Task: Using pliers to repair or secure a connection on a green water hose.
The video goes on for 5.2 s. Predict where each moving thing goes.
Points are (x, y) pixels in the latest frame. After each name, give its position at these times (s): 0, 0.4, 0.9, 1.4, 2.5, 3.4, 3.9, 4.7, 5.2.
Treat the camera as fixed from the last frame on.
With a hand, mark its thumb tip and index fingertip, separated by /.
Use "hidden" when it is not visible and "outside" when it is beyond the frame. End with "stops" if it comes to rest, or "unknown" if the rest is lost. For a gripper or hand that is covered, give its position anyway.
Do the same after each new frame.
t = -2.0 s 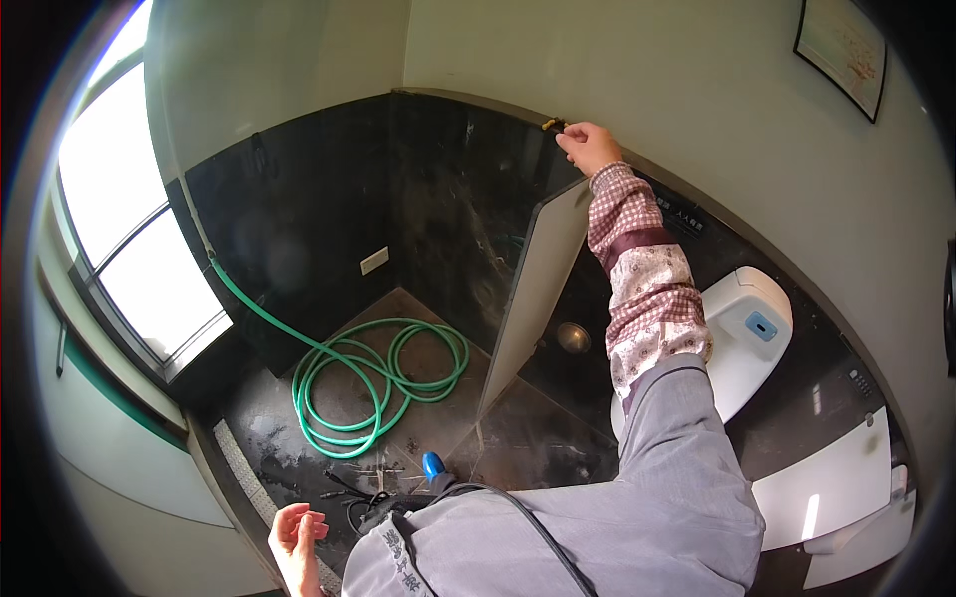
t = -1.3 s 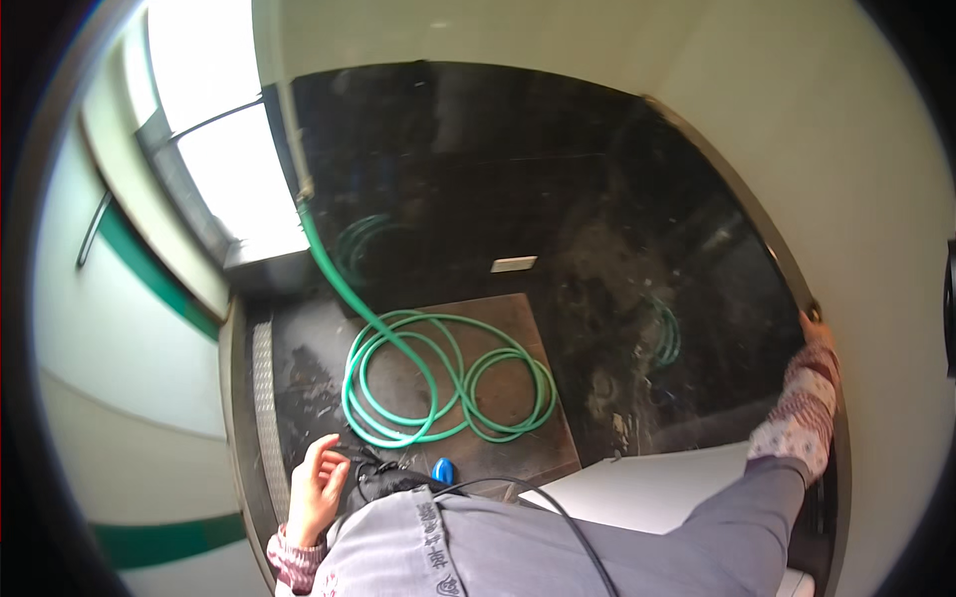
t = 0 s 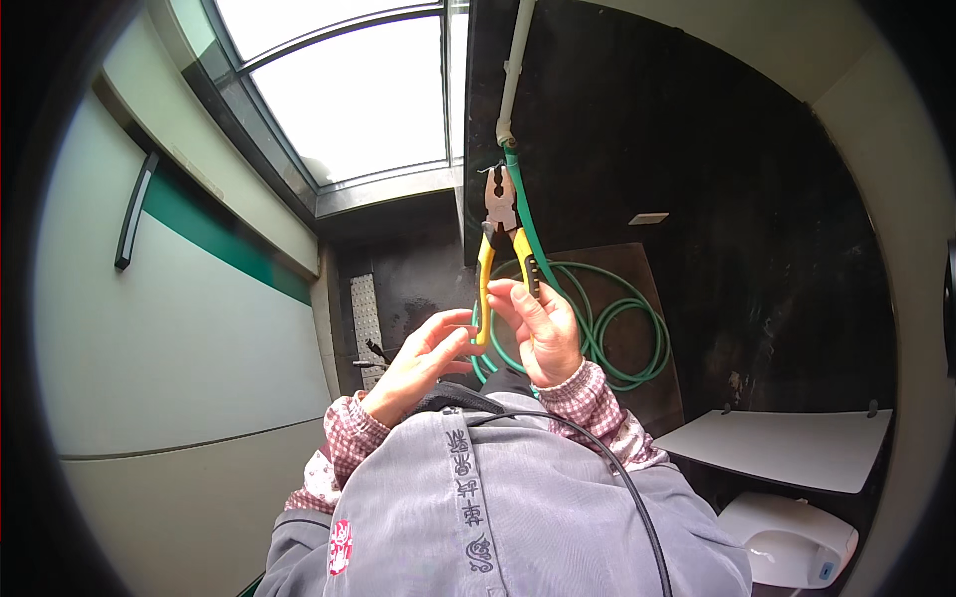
yellow-handled pliers: (502, 227) (475, 202) (483, 183) (476, 171) (469, 170) (473, 184) (467, 186) (474, 186) (476, 185)
left hand: (462, 333)/(470, 318) (434, 267)/(435, 276) (432, 196)/(438, 206) (427, 173)/(428, 186) (426, 173)/(428, 185) (426, 185)/(421, 203) (417, 186)/(413, 205) (425, 190)/(421, 206) (428, 191)/(426, 208)
right hand: (522, 289)/(504, 285) (468, 263)/(460, 267) (473, 216)/(450, 227) (457, 183)/(443, 194) (456, 166)/(458, 174) (437, 180)/(470, 193) (427, 186)/(476, 205) (442, 194)/(487, 200) (445, 191)/(488, 202)

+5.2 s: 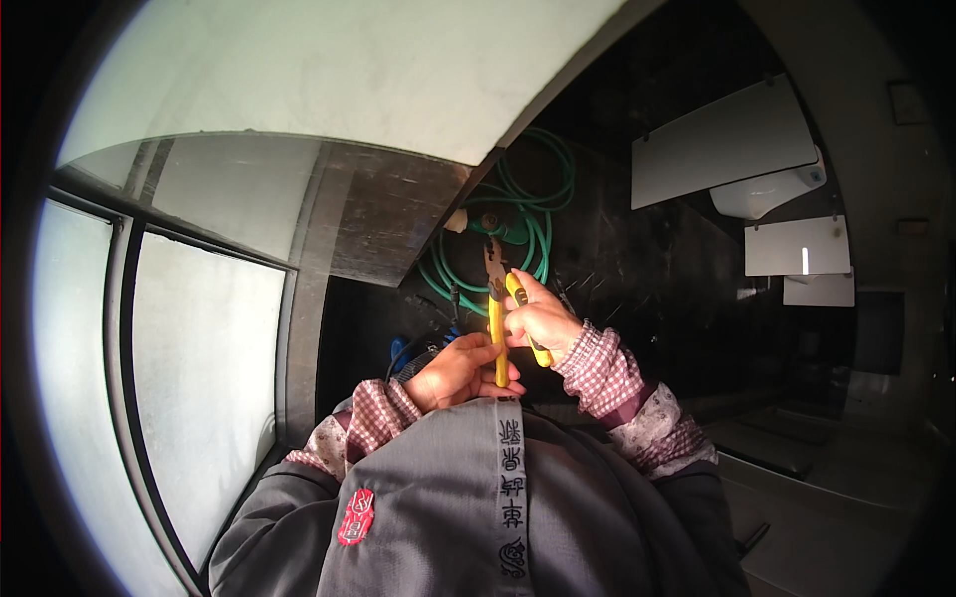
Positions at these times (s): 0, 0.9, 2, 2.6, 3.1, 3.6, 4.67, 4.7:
yellow-handled pliers: (499, 282) (505, 287) (500, 288) (533, 316) (538, 268) (524, 234) (519, 227) (519, 226)
left hand: (498, 343)/(510, 349) (478, 292)/(484, 294) (491, 277)/(513, 288) (482, 255)/(479, 257) (480, 245)/(488, 255) (476, 245)/(487, 251) (471, 238)/(475, 234) (470, 238)/(475, 233)
right hand: (512, 325)/(507, 273) (503, 315)/(503, 285) (525, 301)/(499, 299) (536, 362)/(523, 327) (529, 312)/(530, 264) (524, 276)/(521, 236) (516, 273)/(516, 232) (515, 273)/(516, 232)

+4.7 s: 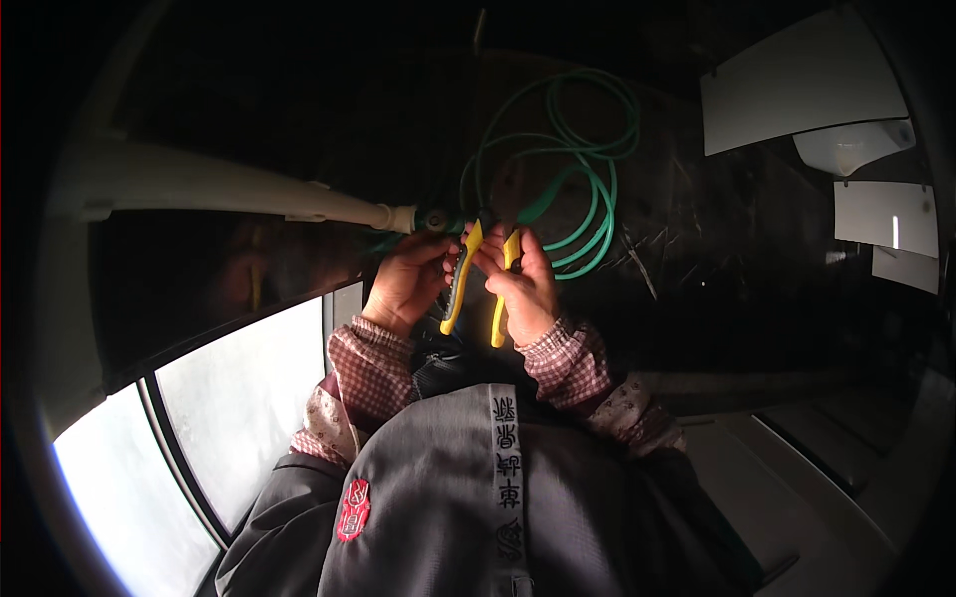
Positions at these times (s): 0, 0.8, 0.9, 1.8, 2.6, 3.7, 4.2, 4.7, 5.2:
yellow-handled pliers: (496, 222) (492, 216) (492, 216) (499, 211) (498, 210) (501, 217) (495, 219) (491, 217) (536, 260)
right hand: (494, 281)/(493, 230) (486, 273)/(487, 221) (485, 273)/(486, 221) (496, 268)/(496, 216) (490, 270)/(493, 210) (488, 278)/(496, 218) (483, 280)/(493, 220) (474, 278)/(484, 218) (528, 323)/(525, 269)

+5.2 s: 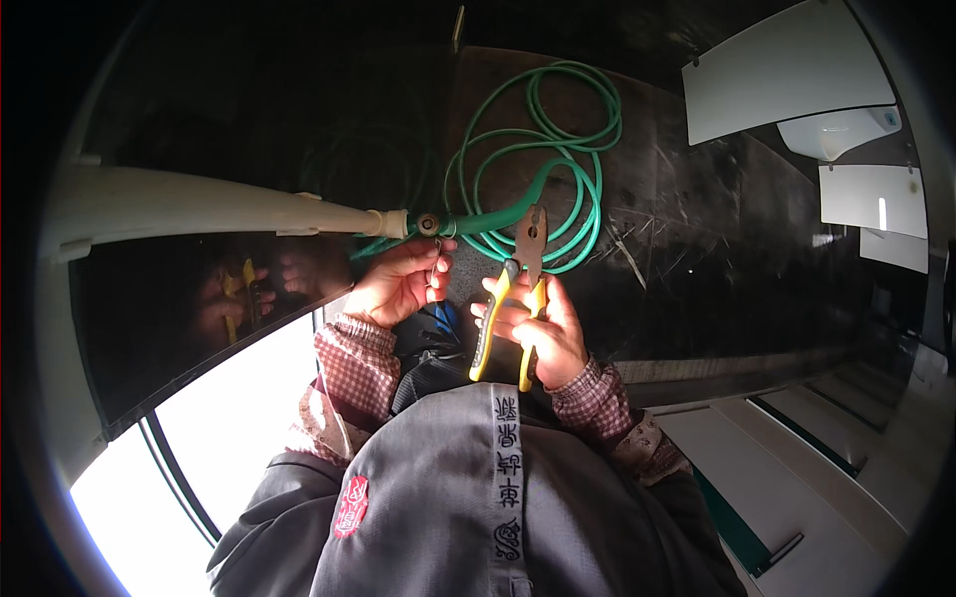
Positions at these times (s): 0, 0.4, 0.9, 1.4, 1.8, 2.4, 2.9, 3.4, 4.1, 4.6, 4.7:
yellow-handled pliers: (526, 267) (484, 300) (457, 306) (457, 311) (434, 307) (432, 304) (434, 295) (432, 296) (425, 311) (426, 303) (424, 302)
left hand: (434, 247)/(453, 244) (431, 240)/(441, 246) (405, 298)/(409, 313) (451, 397)/(450, 382) (415, 370)/(413, 352) (376, 349)/(404, 350) (376, 349)/(401, 364) (395, 348)/(414, 353) (386, 307)/(398, 331) (391, 281)/(412, 291) (408, 279)/(433, 290)
right hand: (521, 330)/(516, 277) (493, 361)/(477, 314) (470, 373)/(450, 327) (474, 374)/(455, 325) (448, 367)/(435, 322) (435, 354)/(417, 308) (430, 333)/(411, 307) (435, 316)/(404, 306) (448, 313)/(413, 320) (447, 313)/(415, 314) (449, 311)/(417, 312)

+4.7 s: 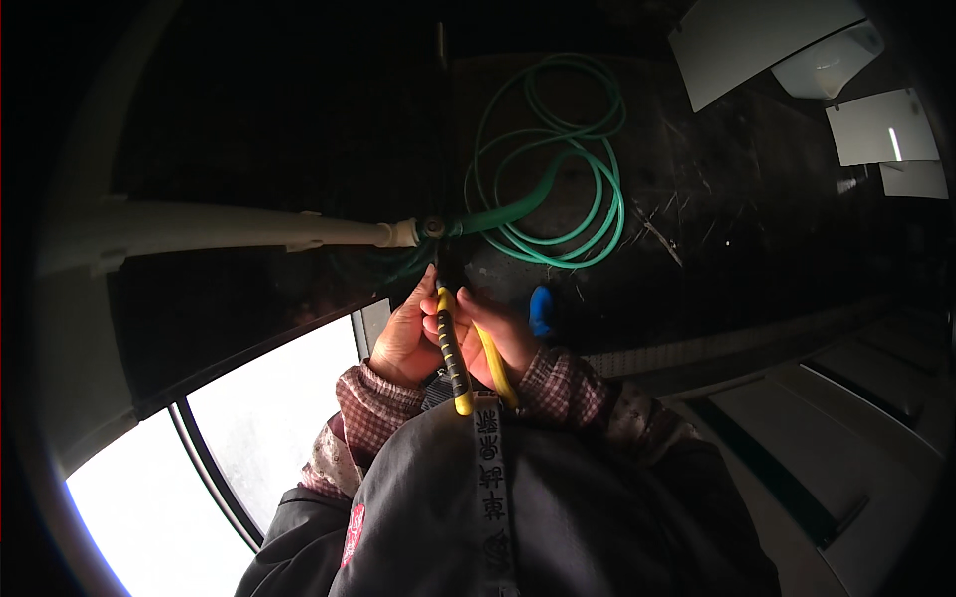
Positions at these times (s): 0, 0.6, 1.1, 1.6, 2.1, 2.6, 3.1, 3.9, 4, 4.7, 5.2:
yellow-handled pliers: (447, 287) (459, 285) (461, 282) (468, 288) (465, 284) (463, 281) (465, 284) stops
left hand: (431, 270)/(455, 276) (444, 267)/(478, 275) (444, 267)/(476, 272) (483, 303)/(481, 309) (472, 312)/(479, 329) (459, 305)/(480, 310) (473, 306)/(492, 319) (452, 296)/(473, 319) (449, 288)/(469, 300) (464, 278)/(491, 299) (472, 272)/(497, 275)
right hand: (468, 289)/(441, 295) (454, 370)/(475, 308) (461, 335)/(467, 309) (497, 324)/(493, 304) (503, 336)/(499, 311) (460, 346)/(479, 321) (462, 352)/(482, 321) (483, 355)/(465, 337) (485, 354)/(467, 339) (484, 372)/(469, 349) (495, 367)/(461, 349)

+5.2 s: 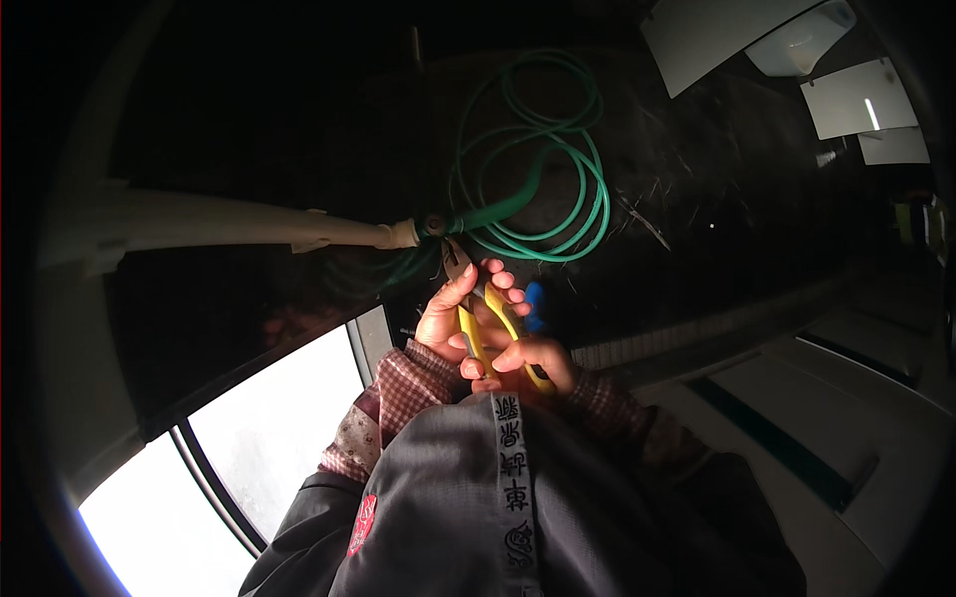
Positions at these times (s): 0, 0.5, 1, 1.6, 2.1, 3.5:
yellow-handled pliers: (471, 285) (468, 287) (467, 296) (490, 291) (496, 294) (479, 279)
left hand: (470, 267)/(495, 268) (475, 256)/(480, 273) (487, 262)/(485, 269) (501, 269)/(505, 279) (515, 326)/(515, 316) (481, 300)/(503, 292)
right hand: (503, 362)/(466, 347) (500, 358)/(457, 348) (481, 349)/(474, 363) (499, 358)/(525, 299) (533, 335)/(542, 305) (484, 320)/(493, 282)

